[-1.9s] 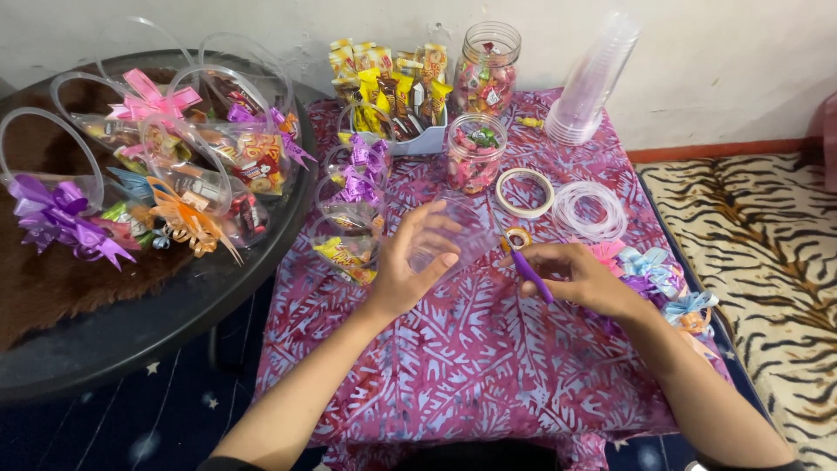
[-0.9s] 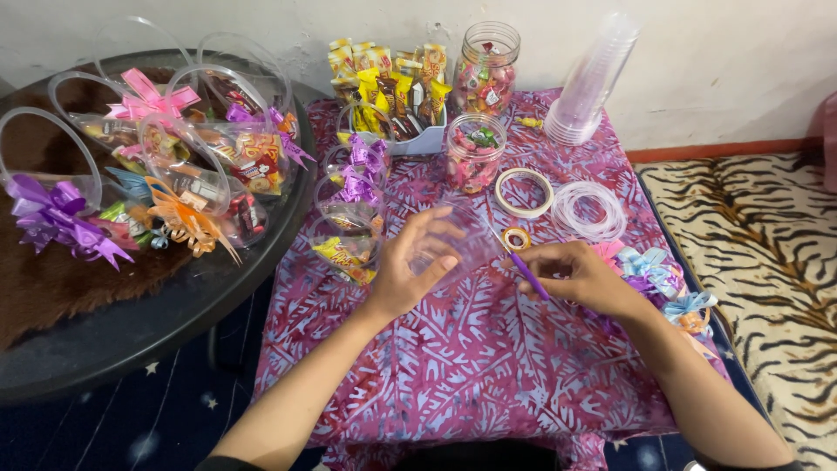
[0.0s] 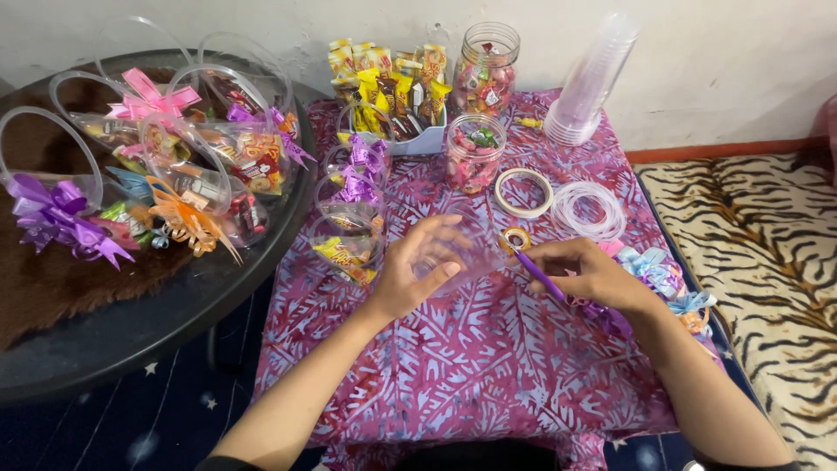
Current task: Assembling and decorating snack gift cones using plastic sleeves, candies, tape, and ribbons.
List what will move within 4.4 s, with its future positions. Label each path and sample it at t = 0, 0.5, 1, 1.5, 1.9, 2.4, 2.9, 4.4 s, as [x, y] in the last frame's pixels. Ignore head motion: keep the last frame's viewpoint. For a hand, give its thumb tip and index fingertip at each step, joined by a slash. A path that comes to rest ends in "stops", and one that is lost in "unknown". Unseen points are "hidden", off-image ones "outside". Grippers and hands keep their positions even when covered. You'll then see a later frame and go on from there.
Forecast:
clear plastic cup: [460, 246] [462, 246] [462, 254] [464, 264] stops
left hand: [459, 264]/[458, 217] [457, 263]/[458, 217] [457, 268]/[463, 224] [461, 277]/[475, 234] [462, 282]/[480, 240] stops

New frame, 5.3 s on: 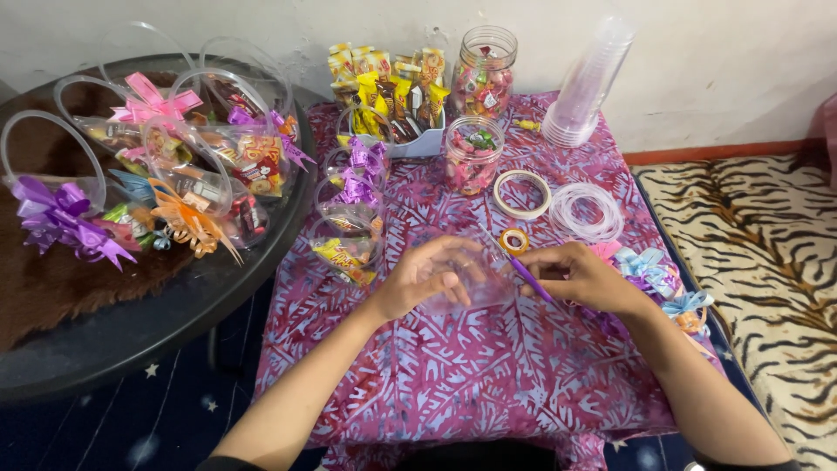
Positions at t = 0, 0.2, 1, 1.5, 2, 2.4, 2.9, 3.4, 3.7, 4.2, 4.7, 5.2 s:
clear plastic cup: [463, 272] [463, 272] [453, 241] [458, 238] [437, 232] [429, 242] [433, 241] [444, 238] [441, 239] [437, 243] stops
purple scissors: [523, 271] [525, 266] [478, 323] [470, 336] stops
yellow snack packet: [437, 105] [437, 105] [437, 105] [437, 105] [437, 105] [424, 111] [441, 80] [447, 188] [448, 227] [438, 244] stops
left hand: [458, 282]/[482, 248] [450, 278]/[477, 241] [461, 254]/[443, 212] [467, 267]/[448, 205] [455, 258]/[423, 197] [449, 257]/[428, 204] [451, 256]/[432, 207] [456, 254]/[429, 204] [456, 254]/[428, 204] [455, 252]/[424, 204] [459, 253]/[427, 232] [460, 255]/[436, 235]
right hand: [523, 296]/[504, 268] [516, 286]/[504, 260] [495, 334]/[480, 316] [484, 332]/[473, 331] [459, 196]/[458, 190] [442, 104]/[439, 91] [449, 72]/[446, 78] [451, 177]/[450, 158] [438, 212]/[443, 205] [438, 230]/[437, 235] [445, 231]/[440, 237] [453, 224]/[433, 235]

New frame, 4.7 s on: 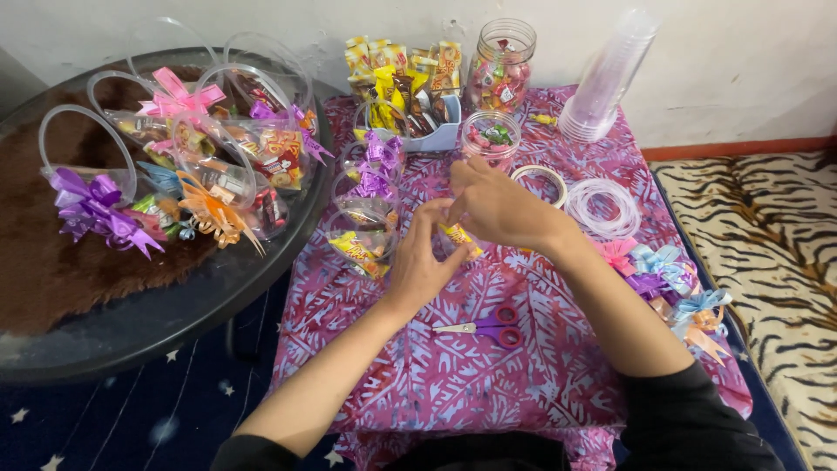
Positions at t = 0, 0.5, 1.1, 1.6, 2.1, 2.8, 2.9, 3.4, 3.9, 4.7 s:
pink wrapped candy: hidden hidden hidden hidden hidden hidden hidden hidden [478, 140] [492, 213]
right hand: [463, 223]/[457, 229] [472, 217]/[451, 227] [469, 233]/[452, 232] [470, 226]/[455, 221] [473, 218]/[463, 218] [487, 173]/[480, 142] [482, 174]/[477, 145] [478, 176]/[469, 151] [484, 137]/[472, 134] [481, 200]/[449, 192]

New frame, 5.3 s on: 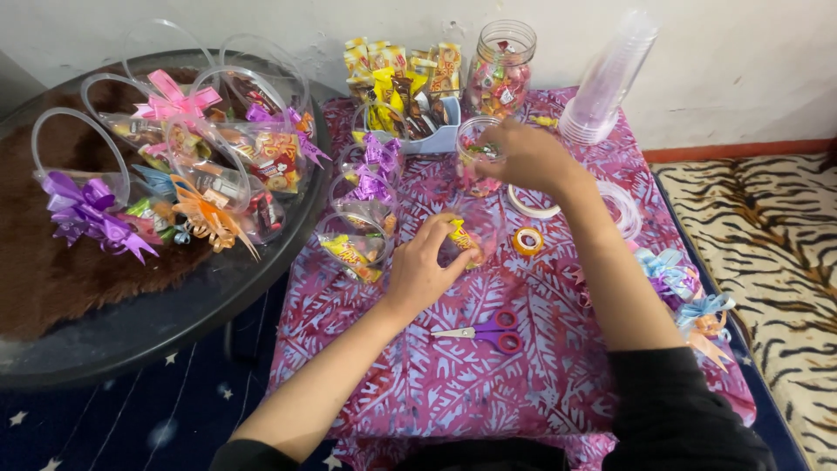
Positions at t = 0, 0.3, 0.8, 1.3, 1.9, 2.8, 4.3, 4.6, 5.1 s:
red and white wrapped candy: hidden hidden hidden hidden [477, 162] [478, 238] stops
green wrapped candy: hidden hidden hidden hidden hidden hidden [495, 142] [479, 206] [476, 243]
right hand: [472, 168]/[479, 150] [487, 187]/[476, 148] [497, 176]/[490, 156] [494, 177]/[485, 161] [493, 163]/[484, 148] [476, 145]/[498, 167] [494, 131]/[496, 143] [488, 187]/[486, 195] [491, 180]/[481, 177]

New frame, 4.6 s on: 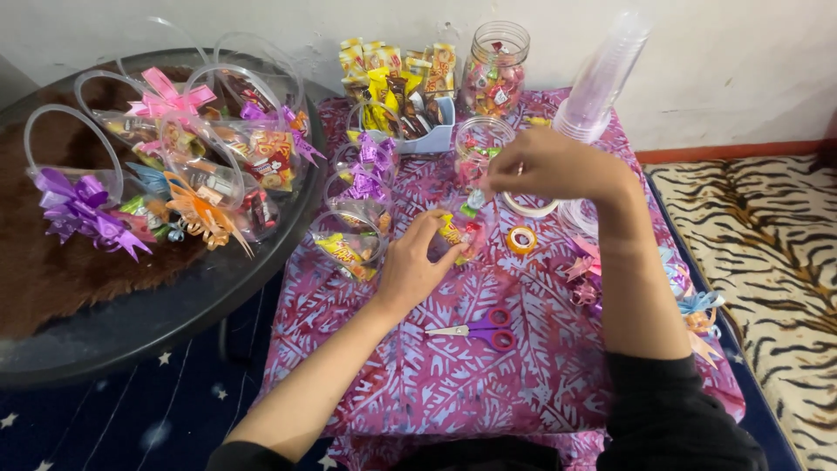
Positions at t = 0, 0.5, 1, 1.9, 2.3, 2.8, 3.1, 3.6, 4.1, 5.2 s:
green wrapped candy: [473, 203] [471, 240] [470, 239] [471, 238] [471, 238] [472, 237] [470, 239] [472, 253] stops
right hand: [483, 184]/[480, 192] [485, 177]/[475, 174] [488, 167]/[479, 154] [499, 153]/[490, 139] [501, 144]/[492, 129] [536, 130]/[526, 125] [552, 177]/[542, 172] [518, 254]/[518, 236] [559, 223]/[558, 221] [632, 170]/[626, 171]

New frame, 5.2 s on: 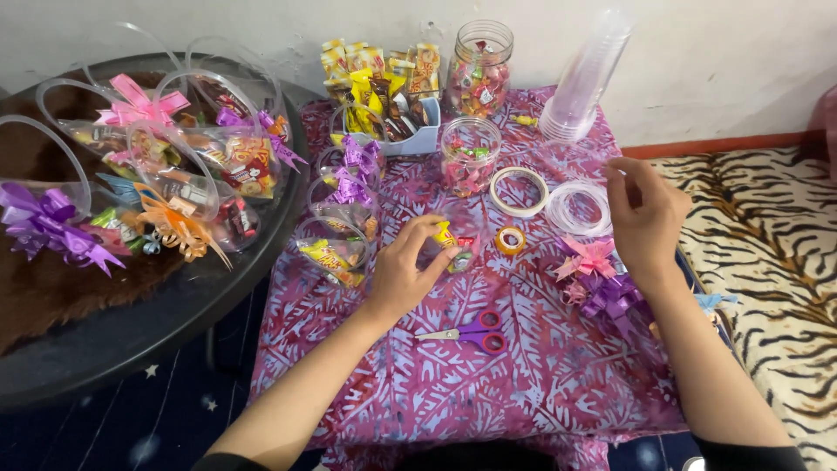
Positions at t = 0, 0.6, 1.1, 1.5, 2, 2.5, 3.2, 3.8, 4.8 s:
clear plastic cup: [450, 242] [457, 252] [459, 254] [459, 252] [460, 255] [463, 255] [464, 251] [459, 254] [440, 228]
yellow snack packet: [445, 237] [454, 246] [457, 247] [454, 246] [452, 247] [456, 249] [455, 248] [452, 248] [431, 222]
red and white wrapped candy: [466, 242] [473, 257] [473, 259] [472, 260] [473, 261] hidden hidden hidden [449, 242]
green wrapped candy: [460, 260] [465, 273] [461, 273] [460, 273] [464, 277] [466, 276] [464, 269] [459, 272] [441, 249]
clear plastic ring: [579, 162] [528, 207] [487, 239] [486, 244] [464, 243] [470, 242] [472, 240] [465, 248] [446, 201]
left hand: [455, 251]/[442, 235] [468, 262]/[455, 243] [463, 255]/[458, 239] [460, 256]/[453, 237] [458, 256]/[444, 232] [456, 250]/[445, 245] [449, 242]/[445, 245] [445, 242]/[446, 228] [451, 249]/[419, 202]
right hand: [616, 169]/[610, 170] [545, 214]/[560, 185] [501, 239]/[499, 216] [507, 239]/[501, 225] [484, 266]/[487, 235] [486, 260]/[488, 223] [484, 259]/[485, 224] [480, 261]/[478, 255] [502, 253]/[498, 240]

